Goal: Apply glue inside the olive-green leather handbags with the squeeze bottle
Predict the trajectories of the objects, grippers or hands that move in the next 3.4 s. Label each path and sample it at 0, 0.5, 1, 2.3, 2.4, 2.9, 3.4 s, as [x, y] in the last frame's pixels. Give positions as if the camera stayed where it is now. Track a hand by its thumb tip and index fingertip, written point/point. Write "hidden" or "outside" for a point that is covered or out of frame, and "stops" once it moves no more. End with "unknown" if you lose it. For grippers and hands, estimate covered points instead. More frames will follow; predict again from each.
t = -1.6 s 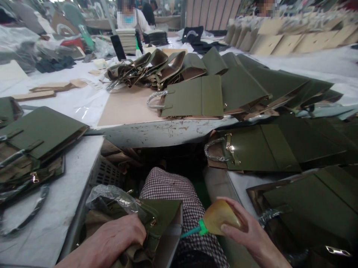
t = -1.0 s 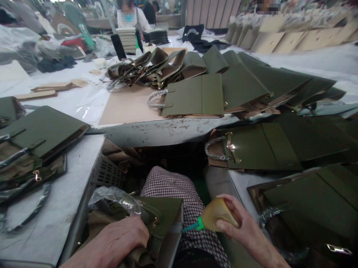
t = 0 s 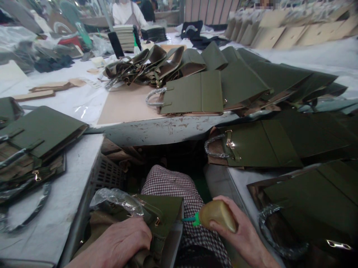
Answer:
yellow squeeze glue bottle with green nozzle: [215, 216] [215, 214] [215, 218] [221, 248] [220, 241] [220, 232] [226, 256]
olive-green leather handbag: [145, 229] [147, 230] [148, 231] [155, 243] [153, 242] stops
left hand: [145, 259]/[146, 262] [147, 267]/outside outside outside outside outside outside
right hand: [210, 217]/[213, 200] [210, 212]/[214, 199] [212, 212]/[213, 208] [216, 239]/[210, 234] [216, 232]/[213, 226] [214, 227]/[216, 217] [221, 246]/[215, 240]

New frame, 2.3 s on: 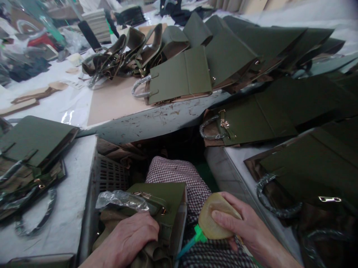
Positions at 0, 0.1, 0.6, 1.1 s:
yellow squeeze glue bottle with green nozzle: [217, 217] [217, 212] [217, 205] [221, 222]
left hand: [150, 264]/[159, 252] [153, 249]/[160, 249] [150, 253]/[158, 250] [153, 257]/[158, 251]
right hand: [211, 210]/[208, 208] [211, 205]/[211, 201] [211, 201]/[214, 193] [214, 215]/[212, 212]

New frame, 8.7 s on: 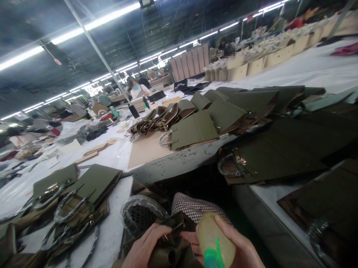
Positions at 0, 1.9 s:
olive-green leather handbag: [165, 244] [135, 246]
left hand: [170, 259]/[171, 235] [133, 240]/[128, 236]

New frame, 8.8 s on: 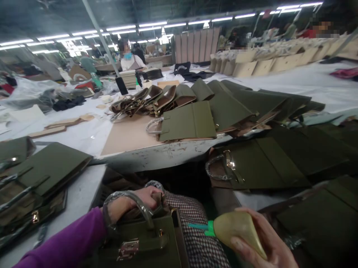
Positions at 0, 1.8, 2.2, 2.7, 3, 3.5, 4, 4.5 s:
yellow squeeze glue bottle with green nozzle: [235, 231] [213, 214] [216, 224] [222, 254] [225, 264] [224, 262] [246, 243] [219, 225]
olive-green leather handbag: [143, 242] [147, 254] [145, 256] [144, 264] outside outside [137, 246] [145, 246]
right hand: [230, 231]/[233, 212] [208, 219]/[211, 203] [209, 228]/[212, 208] [215, 263]/[212, 233] outside/[213, 241] outside/[214, 244] [247, 237]/[239, 230] [214, 225]/[219, 212]

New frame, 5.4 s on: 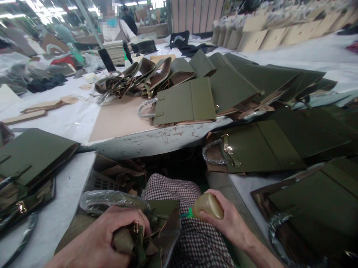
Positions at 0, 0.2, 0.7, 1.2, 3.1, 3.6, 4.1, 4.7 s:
yellow squeeze glue bottle with green nozzle: [206, 207] [207, 211] [208, 211] [210, 214] [212, 226] [212, 229] [214, 248] outside
olive-green leather handbag: [137, 234] [136, 237] [133, 240] [133, 242] hidden hidden [131, 258] [129, 265]
left hand: [123, 256]/[140, 245] [123, 260]/[140, 248] outside/[137, 263] outside unknown
right hand: [200, 211]/[204, 197] [200, 216]/[203, 199] [202, 214]/[208, 198] [202, 216]/[208, 202] [207, 225]/[210, 216] [208, 223]/[211, 222] [208, 239]/[207, 239] outside

